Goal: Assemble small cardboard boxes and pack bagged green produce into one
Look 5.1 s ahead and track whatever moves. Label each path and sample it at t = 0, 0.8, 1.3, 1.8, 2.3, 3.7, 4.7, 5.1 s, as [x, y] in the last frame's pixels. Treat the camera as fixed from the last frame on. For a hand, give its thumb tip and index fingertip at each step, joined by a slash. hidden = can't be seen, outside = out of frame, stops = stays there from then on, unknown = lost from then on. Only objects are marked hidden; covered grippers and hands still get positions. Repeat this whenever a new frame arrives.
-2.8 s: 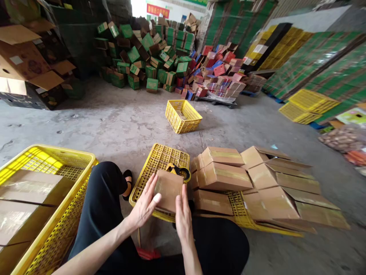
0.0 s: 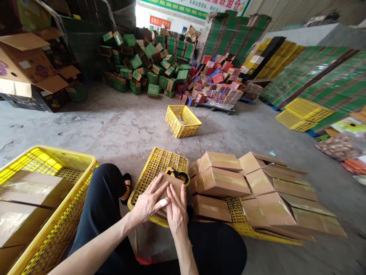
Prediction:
small brown cardboard box: [170, 191] [167, 198] [169, 193] [173, 189] [172, 194] [171, 193] [175, 193] [175, 188]
left hand: [166, 201]/[168, 182] [164, 192]/[164, 178] [165, 192]/[164, 176] [166, 194]/[166, 175] [167, 196]/[164, 176] [167, 203]/[171, 188] [176, 210]/[175, 185] [182, 217]/[179, 188]
right hand: [168, 201]/[168, 187] [167, 198]/[165, 186] [170, 200]/[179, 186] [165, 194]/[167, 179] [174, 196]/[184, 183] [175, 196]/[178, 183] [171, 203]/[184, 191] [170, 214]/[176, 200]

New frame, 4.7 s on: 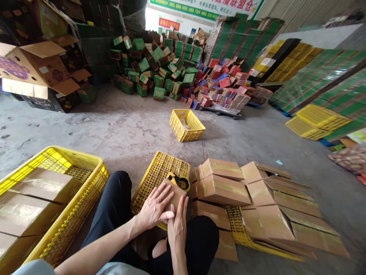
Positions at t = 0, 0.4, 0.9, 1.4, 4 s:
small brown cardboard box: [173, 200] [174, 195] [173, 196] [176, 197] [164, 199]
left hand: [173, 217]/[174, 192] [179, 223]/[177, 196] [171, 216]/[171, 191] [178, 209]/[178, 186] unknown
right hand: [169, 209]/[182, 198] [168, 220]/[174, 207] [172, 201]/[181, 191] [165, 207]/[167, 194] [178, 208]/[185, 205]

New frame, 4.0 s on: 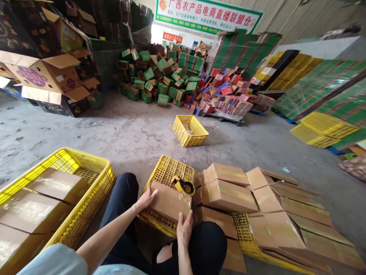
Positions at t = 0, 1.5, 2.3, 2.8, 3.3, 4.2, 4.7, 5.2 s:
strip of clear packing tape: [185, 199] [185, 199] [185, 199] [185, 199] [185, 199] [185, 195] [196, 202] [191, 197]
right hand: [184, 211]/[191, 209] [171, 206]/[176, 196] [161, 202]/[162, 193] [166, 201]/[172, 192] [161, 205]/[162, 195] [187, 188]/[187, 191] [206, 193]/[208, 199] [203, 197]/[199, 197]

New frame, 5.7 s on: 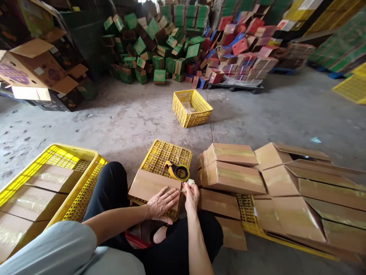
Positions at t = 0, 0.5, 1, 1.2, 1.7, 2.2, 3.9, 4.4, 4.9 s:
small brown cardboard box: [154, 190] [156, 193] [157, 185] [156, 183] [142, 186] [140, 174] [152, 188] [148, 189] [141, 191]
strip of clear packing tape: [190, 183] [196, 179] [201, 185] [199, 190] [163, 209] [219, 236] [199, 211] [181, 190] [159, 180]
left hand: [173, 223]/[179, 197] [171, 227]/[179, 201] [182, 210]/[186, 190] [185, 198]/[186, 189] [159, 180]/[160, 177] [151, 153]/[148, 159] [180, 208]/[182, 205] [154, 182]/[161, 182] [151, 183]/[162, 180]
right hand: [186, 182]/[187, 183] [196, 172]/[198, 177] [194, 179]/[196, 182] [191, 186]/[193, 189] [175, 200]/[176, 196] [221, 227]/[223, 226] [204, 204]/[210, 203] [184, 187]/[193, 188] unknown

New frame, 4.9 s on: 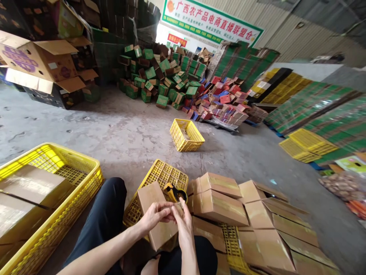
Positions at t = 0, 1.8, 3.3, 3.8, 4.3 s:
strip of clear packing tape: [180, 205] hidden [177, 189] hidden hidden
left hand: [172, 207]/[174, 204] [145, 202]/[142, 187] [154, 227]/[157, 196] [154, 224]/[156, 195] [149, 207]/[150, 192]

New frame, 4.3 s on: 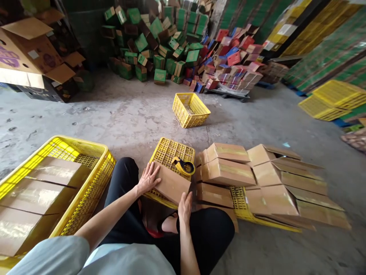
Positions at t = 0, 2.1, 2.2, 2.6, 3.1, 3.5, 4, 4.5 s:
small brown cardboard box: [170, 184] [176, 182] [179, 185] [171, 178] [174, 177] [173, 177] [172, 180] [172, 180]
left hand: [161, 180]/[160, 167] [156, 172]/[159, 171] unknown

